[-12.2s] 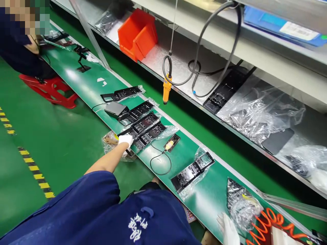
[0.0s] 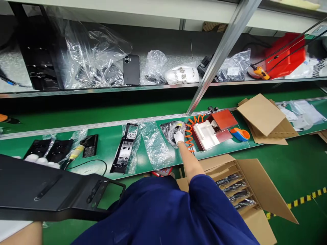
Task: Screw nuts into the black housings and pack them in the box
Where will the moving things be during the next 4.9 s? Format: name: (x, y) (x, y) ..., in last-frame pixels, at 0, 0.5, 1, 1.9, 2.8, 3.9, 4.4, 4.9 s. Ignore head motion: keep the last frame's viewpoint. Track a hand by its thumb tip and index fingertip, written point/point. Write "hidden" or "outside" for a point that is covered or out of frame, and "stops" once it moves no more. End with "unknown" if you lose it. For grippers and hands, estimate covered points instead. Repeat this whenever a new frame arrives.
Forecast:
long black housing: hidden (116, 137) (148, 152) (148, 151) (140, 152) (215, 168) (218, 160) (216, 157)
right hand: (169, 130)/(170, 129) (180, 137)/(180, 140) (159, 133)/(168, 128) (152, 115)/(151, 112) (128, 111)/(139, 106) (231, 185)/(229, 185) (231, 171)/(230, 172) (231, 168)/(229, 168)

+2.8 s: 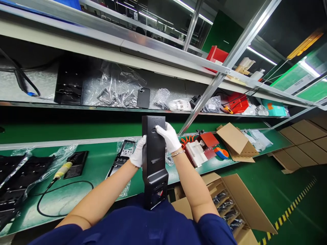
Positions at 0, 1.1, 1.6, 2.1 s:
long black housing: (154, 161) (207, 183) (207, 177) (206, 175)
left hand: (147, 136)/(160, 136) (170, 170)/(167, 170) (162, 172)/(160, 172) (165, 172)/(162, 174)
right hand: (156, 126)/(155, 124) (222, 199)/(220, 200) (220, 187)/(219, 189) (219, 184)/(217, 185)

